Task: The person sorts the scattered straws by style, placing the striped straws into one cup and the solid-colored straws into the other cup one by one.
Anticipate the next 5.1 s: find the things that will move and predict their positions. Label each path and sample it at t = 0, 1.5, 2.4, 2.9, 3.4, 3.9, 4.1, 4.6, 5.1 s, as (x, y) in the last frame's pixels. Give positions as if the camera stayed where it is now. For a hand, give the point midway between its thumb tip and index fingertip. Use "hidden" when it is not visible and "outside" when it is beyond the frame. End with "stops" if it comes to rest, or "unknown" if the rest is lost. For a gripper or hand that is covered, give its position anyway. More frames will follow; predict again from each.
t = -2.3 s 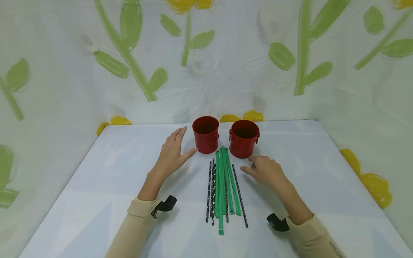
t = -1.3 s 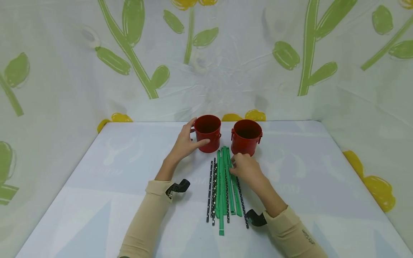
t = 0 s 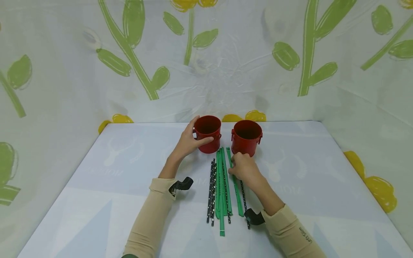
green wrapped straw: (235, 182) (233, 168) (230, 152) (228, 131) (223, 112) (218, 98) (215, 92) (212, 93) (214, 101)
right hand: (228, 167) (228, 152) (228, 138) (226, 118) (221, 101) (217, 88) (214, 83) (211, 84) (213, 91)

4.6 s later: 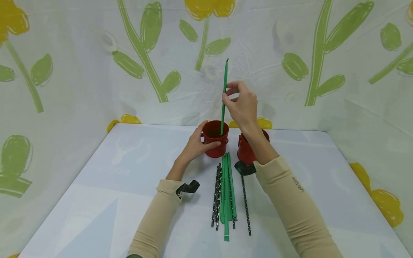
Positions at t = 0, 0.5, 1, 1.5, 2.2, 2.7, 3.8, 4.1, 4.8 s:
green wrapped straw: (224, 98) (224, 106) (220, 117) (218, 120) (216, 123) stops
right hand: (224, 89) (224, 96) (220, 105) (217, 110) (218, 111) (224, 119) (227, 157) (228, 165) (230, 168)

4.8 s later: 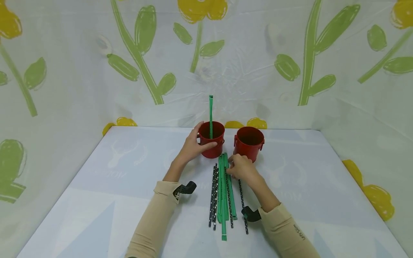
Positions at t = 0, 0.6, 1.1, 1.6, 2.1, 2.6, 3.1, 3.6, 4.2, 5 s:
green wrapped straw: (230, 186) (231, 187) (233, 186) (233, 186) (234, 187) (234, 187) (235, 184) (234, 180) (234, 174) (230, 159)
right hand: (226, 168) (226, 168) (227, 169) (227, 169) (226, 168) (227, 168) (227, 165) (228, 160) (228, 153) (228, 144)

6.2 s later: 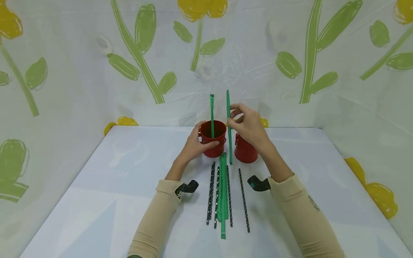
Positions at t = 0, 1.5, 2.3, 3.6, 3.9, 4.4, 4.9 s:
green wrapped straw: (229, 127) (218, 117) (216, 120) (210, 123) stops
right hand: (228, 114) (217, 102) (216, 108) (224, 109) (224, 123) (223, 153) (219, 168)

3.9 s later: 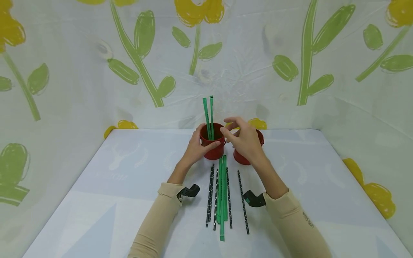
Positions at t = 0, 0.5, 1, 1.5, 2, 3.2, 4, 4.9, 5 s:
green wrapped straw: (222, 202) (222, 202) (222, 202) (222, 202) (223, 202) (229, 203) (230, 201) (234, 192) (235, 190)
right hand: (222, 125) (221, 155) (218, 169) (218, 170) (218, 174) (220, 175) (223, 175) (227, 165) (228, 164)

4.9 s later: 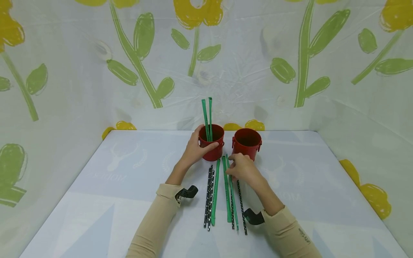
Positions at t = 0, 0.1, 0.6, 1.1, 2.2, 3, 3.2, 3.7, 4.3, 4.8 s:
green wrapped straw: (232, 193) (233, 191) (233, 185) (232, 177) (229, 168) (231, 145) (232, 131) (231, 106) (223, 108) (221, 111)
right hand: (226, 166) (226, 164) (228, 158) (229, 152) (232, 140) (236, 117) (238, 105) (240, 78) (231, 83) (229, 87)

